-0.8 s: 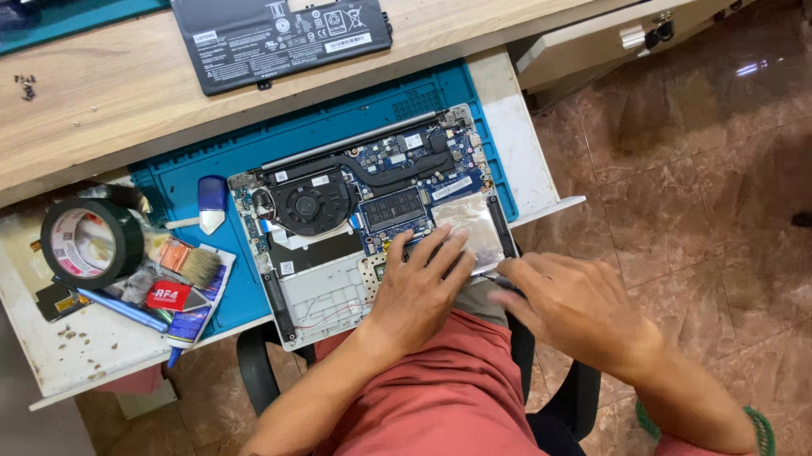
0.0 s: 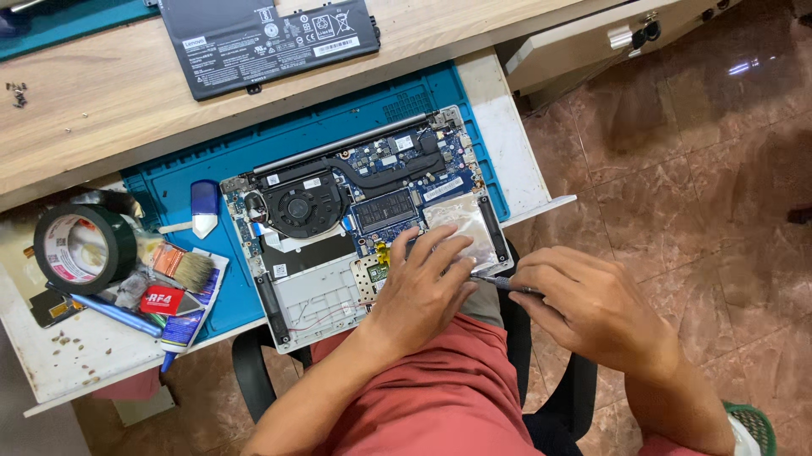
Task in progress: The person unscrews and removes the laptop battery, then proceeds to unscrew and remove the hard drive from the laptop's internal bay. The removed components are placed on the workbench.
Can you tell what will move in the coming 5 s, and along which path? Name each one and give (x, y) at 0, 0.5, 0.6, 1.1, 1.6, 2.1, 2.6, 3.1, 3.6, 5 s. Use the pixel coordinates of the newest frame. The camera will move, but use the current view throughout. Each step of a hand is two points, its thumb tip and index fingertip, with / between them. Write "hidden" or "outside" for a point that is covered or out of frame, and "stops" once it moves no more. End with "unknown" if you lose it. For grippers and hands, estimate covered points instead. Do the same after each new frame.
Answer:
small precision screwdriver: (510, 285) (533, 256) (528, 255) (551, 256) (567, 248) (506, 262) (479, 288) hidden hidden (556, 209)
left hand: (475, 284)/(471, 265) (336, 147)/(327, 161) (304, 85)/(298, 93) outside (377, 0)/outside (455, 251)/(453, 216) (447, 295)/(450, 256) (450, 302)/(454, 267) (451, 297)/(458, 261) (436, 241)/(436, 243)
right hand: (515, 288)/(511, 285) (539, 266)/(547, 261) (531, 266)/(543, 258) (548, 264)/(560, 260) (556, 264)/(567, 235) (494, 262)/(494, 248) (493, 267)/(486, 269) (491, 279)/(480, 276) (484, 281)/(483, 282) (519, 215)/(499, 205)

